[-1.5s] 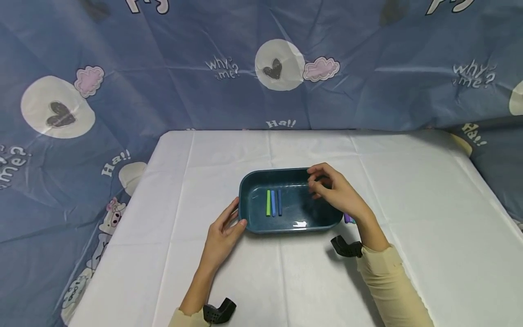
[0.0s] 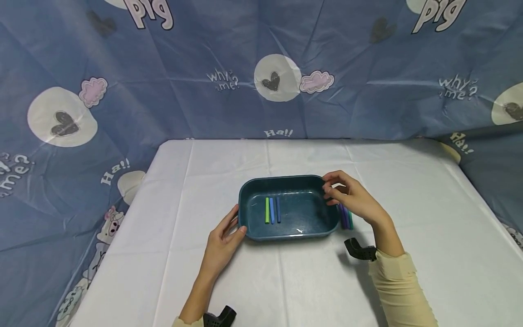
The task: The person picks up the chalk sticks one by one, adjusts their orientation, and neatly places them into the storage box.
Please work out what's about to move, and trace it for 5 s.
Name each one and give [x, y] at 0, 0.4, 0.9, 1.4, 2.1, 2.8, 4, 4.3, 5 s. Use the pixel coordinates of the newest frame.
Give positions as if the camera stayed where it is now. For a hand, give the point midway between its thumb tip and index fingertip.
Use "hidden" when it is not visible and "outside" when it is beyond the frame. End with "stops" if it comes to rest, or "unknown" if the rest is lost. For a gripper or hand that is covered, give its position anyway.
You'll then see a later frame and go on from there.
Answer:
teal chalk stick: [351, 218] [351, 218] [351, 218] [351, 218] [351, 218] [351, 218] [352, 206] [355, 196] [350, 183]
right hand: [319, 184] [322, 185] [328, 187] [334, 188] [344, 192] [344, 208] [345, 198] [347, 187] [344, 175]

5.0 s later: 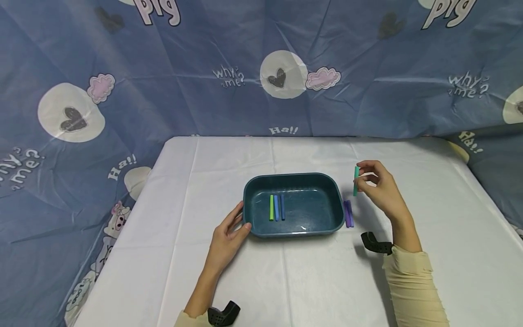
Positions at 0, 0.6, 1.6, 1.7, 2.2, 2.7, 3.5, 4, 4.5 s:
teal chalk stick: [356, 181] [343, 180] [335, 183] [335, 183] [326, 186] [316, 189] [312, 189] [310, 191] [305, 194]
right hand: [350, 173] [339, 172] [330, 174] [329, 175] [319, 178] [310, 180] [306, 182] [303, 182] [299, 186]

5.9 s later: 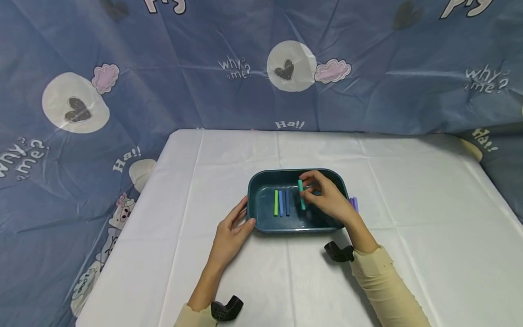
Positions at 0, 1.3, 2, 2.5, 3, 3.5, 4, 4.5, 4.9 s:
teal chalk stick: [302, 194] [295, 203] stops
right hand: [295, 186] [288, 199] [290, 193] [293, 191] [297, 189] [306, 184] [317, 180] [328, 176] [338, 176]

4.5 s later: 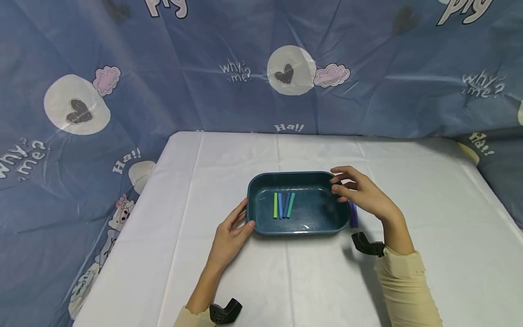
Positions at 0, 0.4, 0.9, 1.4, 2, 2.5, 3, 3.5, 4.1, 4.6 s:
light purple chalk stick: [355, 215] [355, 215] [355, 215] [355, 215] [355, 215] [356, 216] [356, 215] [359, 210] [361, 188] [351, 185]
right hand: [327, 179] [337, 178] [344, 187] [345, 192] [346, 200] [350, 205] [350, 205] [348, 199] [356, 177] [347, 175]

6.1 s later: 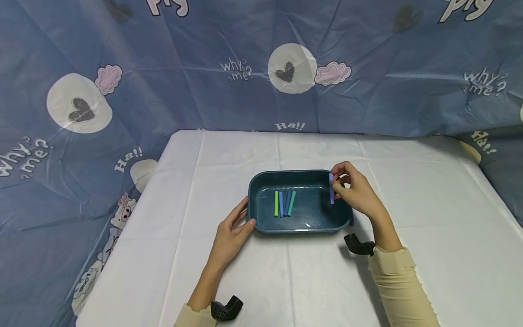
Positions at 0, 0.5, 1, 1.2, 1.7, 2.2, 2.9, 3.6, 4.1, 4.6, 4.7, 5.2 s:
light purple chalk stick: [332, 189] [326, 190] [321, 190] [317, 191] [314, 193] [311, 195] [306, 198] [305, 201] [302, 204] stops
right hand: [325, 178] [319, 179] [314, 180] [311, 182] [307, 183] [303, 185] [298, 188] [298, 191] [296, 194] [293, 196] [295, 194] [301, 185]

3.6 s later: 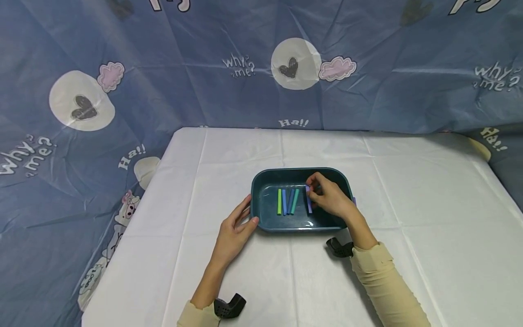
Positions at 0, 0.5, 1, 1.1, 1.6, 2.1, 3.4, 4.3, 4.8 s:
right hand: [301, 189] [299, 193] [296, 194] [298, 193] [305, 184] [313, 182] [345, 180] [355, 188] [354, 191]

